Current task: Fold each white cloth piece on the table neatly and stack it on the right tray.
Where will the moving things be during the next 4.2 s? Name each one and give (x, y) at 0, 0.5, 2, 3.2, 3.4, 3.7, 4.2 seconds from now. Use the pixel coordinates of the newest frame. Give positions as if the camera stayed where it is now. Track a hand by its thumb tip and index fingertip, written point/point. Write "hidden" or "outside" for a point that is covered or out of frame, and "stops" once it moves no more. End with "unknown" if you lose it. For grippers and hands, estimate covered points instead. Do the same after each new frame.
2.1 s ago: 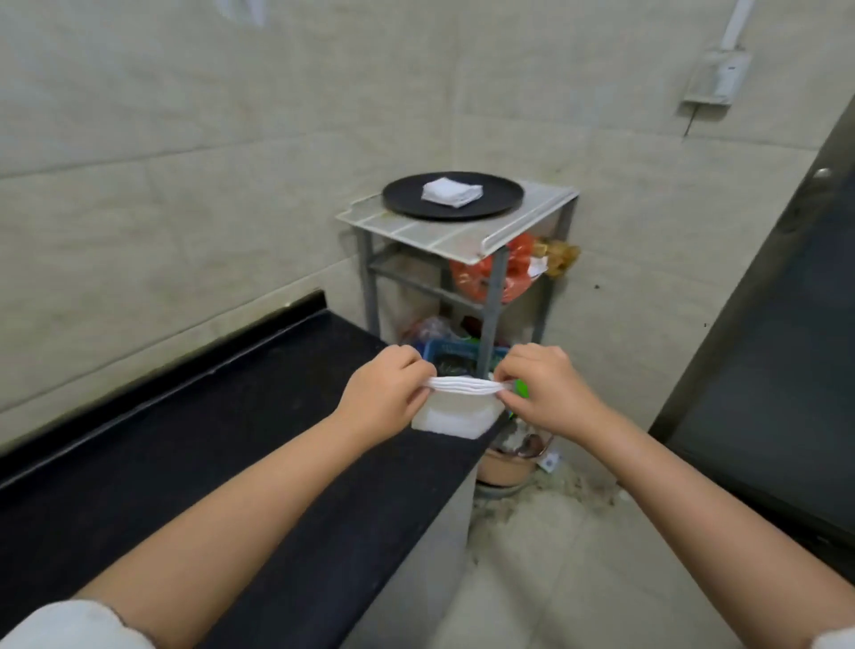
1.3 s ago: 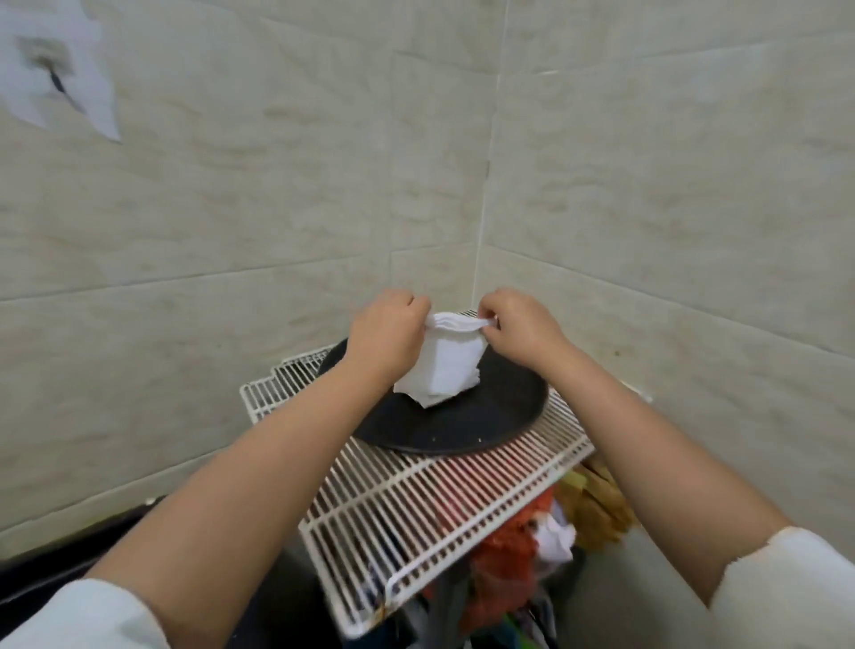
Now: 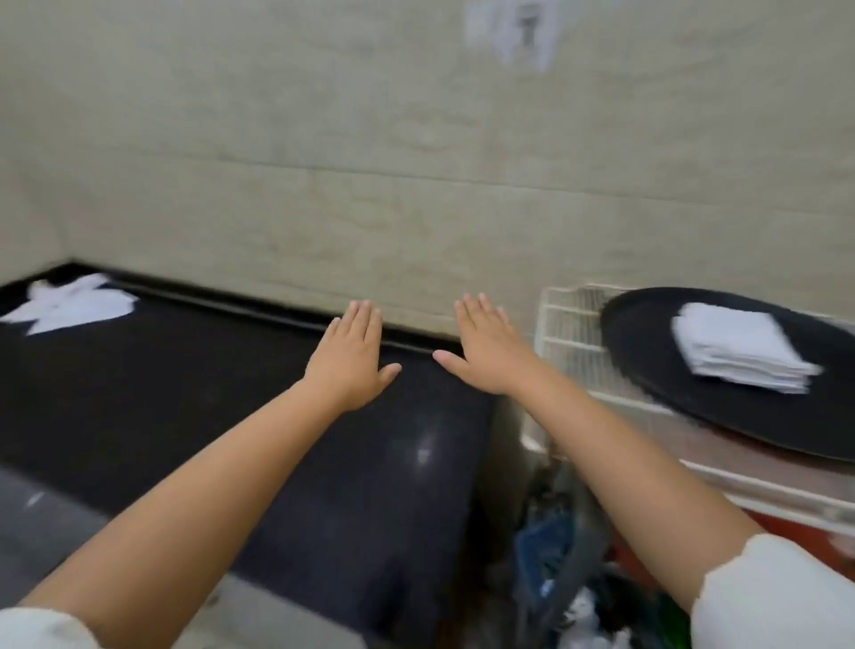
white cloth: (85, 309) (85, 309) (85, 309) (47, 268) (42, 310) outside (7, 427)
left hand: (398, 354)/(373, 298) outside outside/(3, 321) outside outside outside (4, 375)/outside
right hand: (434, 346)/(459, 294) (44, 497)/(71, 437) (32, 328)/(61, 313) (48, 244)/(59, 243) (25, 313)/(37, 318) outside (42, 415)/(51, 421)

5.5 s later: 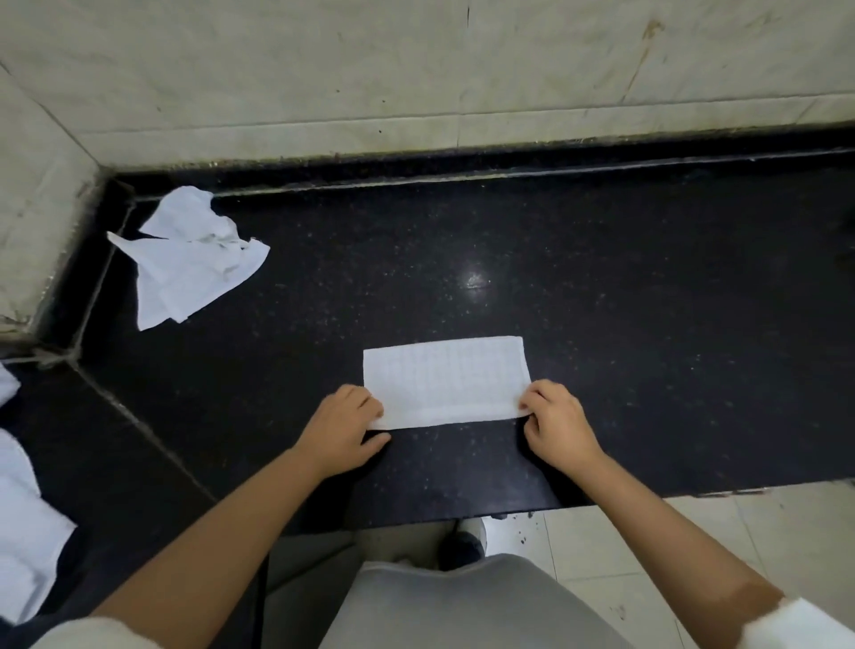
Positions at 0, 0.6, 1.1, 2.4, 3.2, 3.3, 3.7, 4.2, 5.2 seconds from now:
white cloth: (446, 383) (447, 383) (445, 380) (397, 375) (401, 382) (398, 385) (399, 379) (695, 405) outside
left hand: (382, 447)/(369, 435) (441, 397)/(421, 352) (441, 394)/(419, 350) (331, 427)/(310, 400) (343, 438)/(335, 420) (366, 438)/(361, 427) (411, 425)/(394, 408) (644, 364)/(650, 366) outside
right hand: (538, 435)/(526, 424) (523, 397)/(538, 402) (516, 387)/(519, 383) (420, 343)/(410, 337) (412, 434)/(389, 401) (440, 422)/(420, 414) (452, 401)/(451, 406) (728, 410)/(712, 392) outside

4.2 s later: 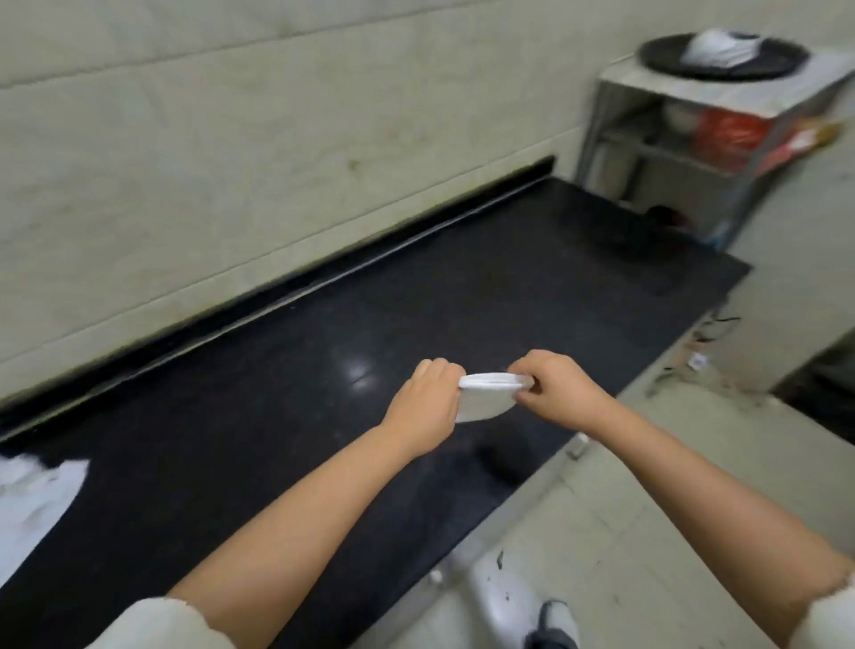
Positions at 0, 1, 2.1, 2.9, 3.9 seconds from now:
white cloth: (488, 395) outside (793, 5) (820, 1) hidden
left hand: (449, 383)/(456, 382) outside (746, 37)/(736, 37) (753, 47)/(731, 25) (591, 589)/outside
right hand: (514, 385)/(503, 378) outside (764, 38)/(756, 41) (766, 27)/(740, 13) (484, 426)/(394, 413)

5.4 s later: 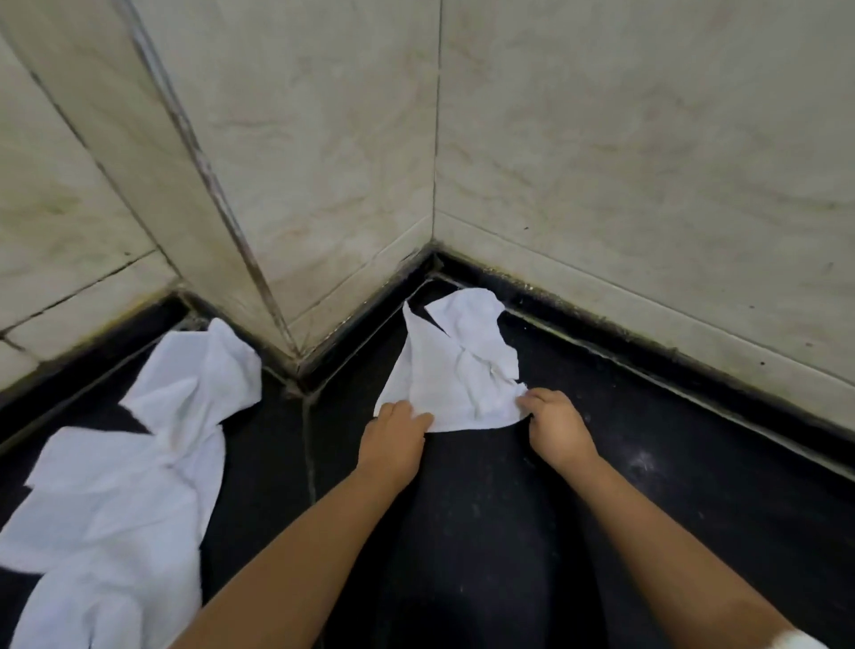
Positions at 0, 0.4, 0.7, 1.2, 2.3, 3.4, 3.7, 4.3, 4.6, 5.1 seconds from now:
white cloth: (448, 381) (461, 403) (528, 432) outside outside outside outside outside outside outside
left hand: (420, 426)/(427, 407) (414, 385)/(405, 385) (464, 338)/(466, 327) outside outside/(581, 638) outside outside outside outside/(551, 616) outside/(473, 631)
right hand: (544, 421)/(519, 408) (540, 403)/(535, 408) (694, 397)/(682, 391) outside outside outside outside outside outside outside

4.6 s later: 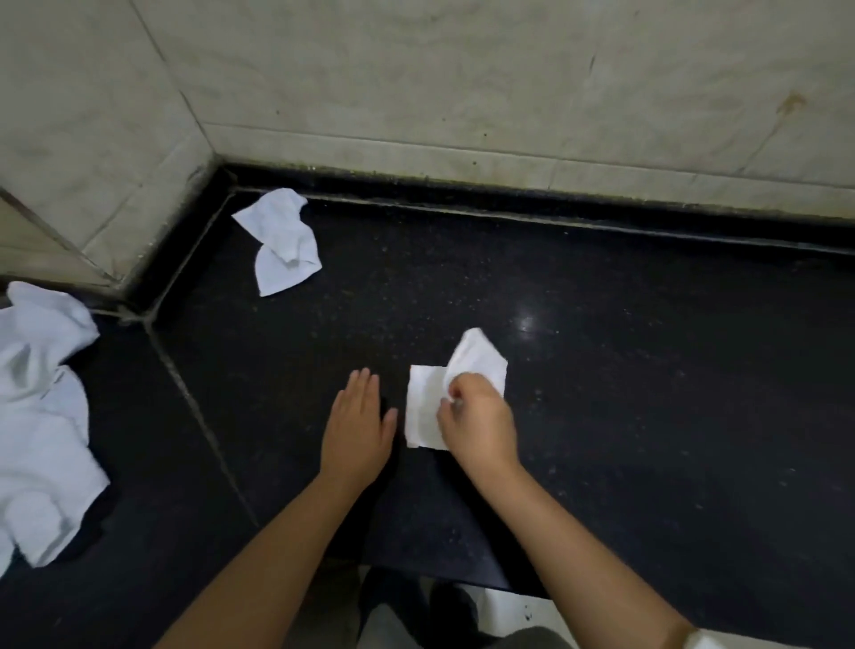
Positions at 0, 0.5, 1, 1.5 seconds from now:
white cloth: (457, 388) (445, 406) (445, 408) (505, 394)
left hand: (391, 401)/(369, 367) (349, 436)/(330, 408) (422, 459)/(420, 437) (466, 389)/(452, 392)
right hand: (453, 399)/(454, 407) (417, 443)/(410, 435) (501, 488)/(479, 466) (546, 429)/(534, 421)

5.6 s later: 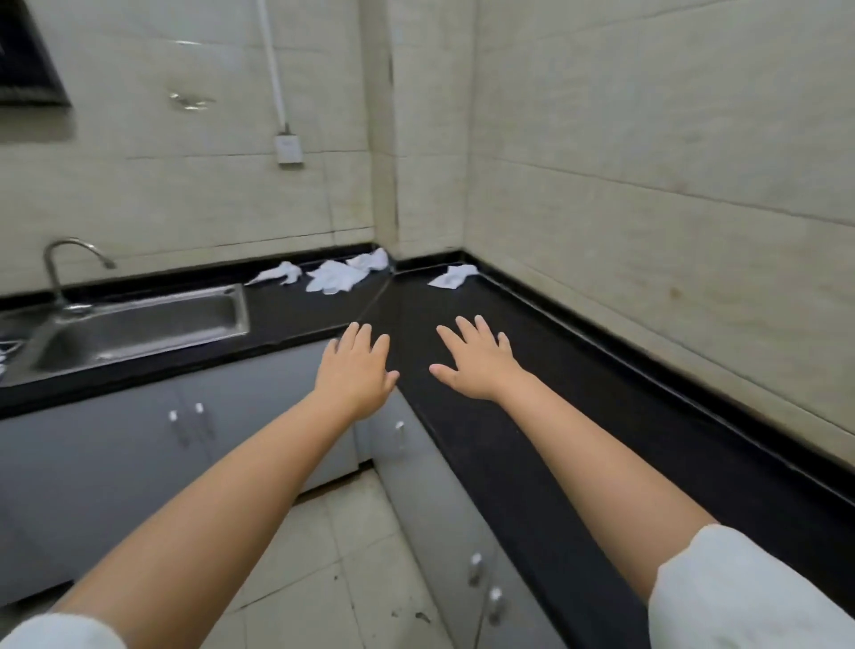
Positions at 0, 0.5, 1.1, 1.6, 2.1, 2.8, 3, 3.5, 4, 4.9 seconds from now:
white cloth: (454, 276) (454, 276) (454, 276) (450, 279) (459, 288) (450, 284) (460, 277) (415, 335) (429, 354) (434, 342)
left hand: (396, 364)/(384, 326) (354, 264)/(345, 250) (389, 255)/(391, 247) (412, 283)/(416, 283) (428, 284)/(432, 288) (423, 246)/(424, 251) (414, 252)/(416, 258) (383, 312)/(376, 308) (419, 310)/(420, 314) (386, 329)/(389, 323)
right hand: (432, 364)/(439, 323) (393, 263)/(399, 244) (422, 270)/(433, 262) (438, 276)/(444, 274) (472, 270)/(468, 273) (471, 266)/(475, 269) (459, 274)/(461, 277) (420, 343)/(416, 349) (461, 337)/(460, 343) (433, 361)/(437, 352)

